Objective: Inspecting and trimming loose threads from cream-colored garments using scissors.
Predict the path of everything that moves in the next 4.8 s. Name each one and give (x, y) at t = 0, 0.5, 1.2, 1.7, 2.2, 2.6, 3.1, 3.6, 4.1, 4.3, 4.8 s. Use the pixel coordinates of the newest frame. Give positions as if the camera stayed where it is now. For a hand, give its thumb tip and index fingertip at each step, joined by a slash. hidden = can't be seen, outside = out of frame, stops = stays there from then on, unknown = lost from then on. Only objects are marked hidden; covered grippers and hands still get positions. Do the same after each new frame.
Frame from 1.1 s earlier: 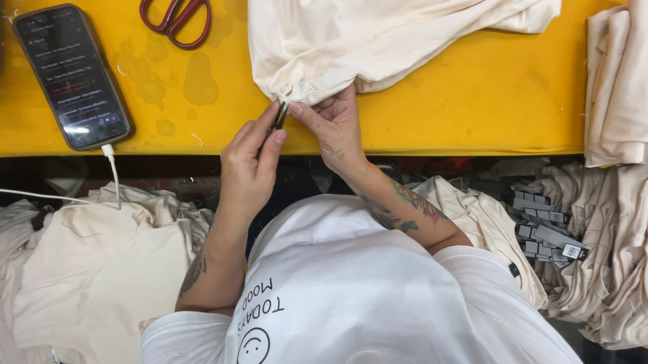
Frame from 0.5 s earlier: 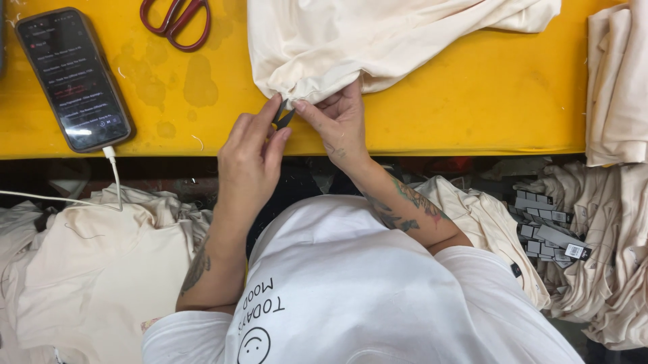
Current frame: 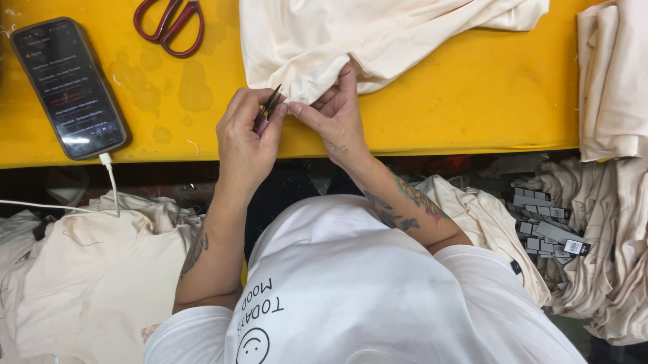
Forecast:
cream-colored T-shirt: (359, 33) (359, 36) (359, 36) (365, 14) outside outside (399, 2) outside outside outside outside
small pink thread snips: (265, 111) (253, 115) (254, 115) (259, 105) (270, 127) (269, 87) (280, 120) (306, 73) (288, 90) (294, 91) (221, 52)
red-handled scissors: (176, 14) (176, 14) (176, 14) (176, 14) (176, 14) (176, 14) (176, 14) (176, 14) (176, 14) (176, 14) outside
left hand: (281, 105)/(277, 102) (279, 112)/(274, 106) (277, 113)/(276, 106) (273, 100)/(277, 83) (290, 116)/(292, 103) (294, 80)/(297, 67) (290, 109)/(300, 104) (316, 77)/(324, 61) (308, 85)/(307, 82) (313, 92)/(309, 84) (184, 27)/(169, 3)
right hand: (293, 106)/(322, 67) (289, 110)/(314, 72) (294, 108)/(313, 69) (302, 102)/(314, 70) (329, 76)/(334, 54) (407, 54)/(386, 58) (392, 52)/(365, 57) (421, 51)/(417, 26) (388, 61)/(400, 31) (358, 81)/(361, 61) (348, 73)/(343, 56)

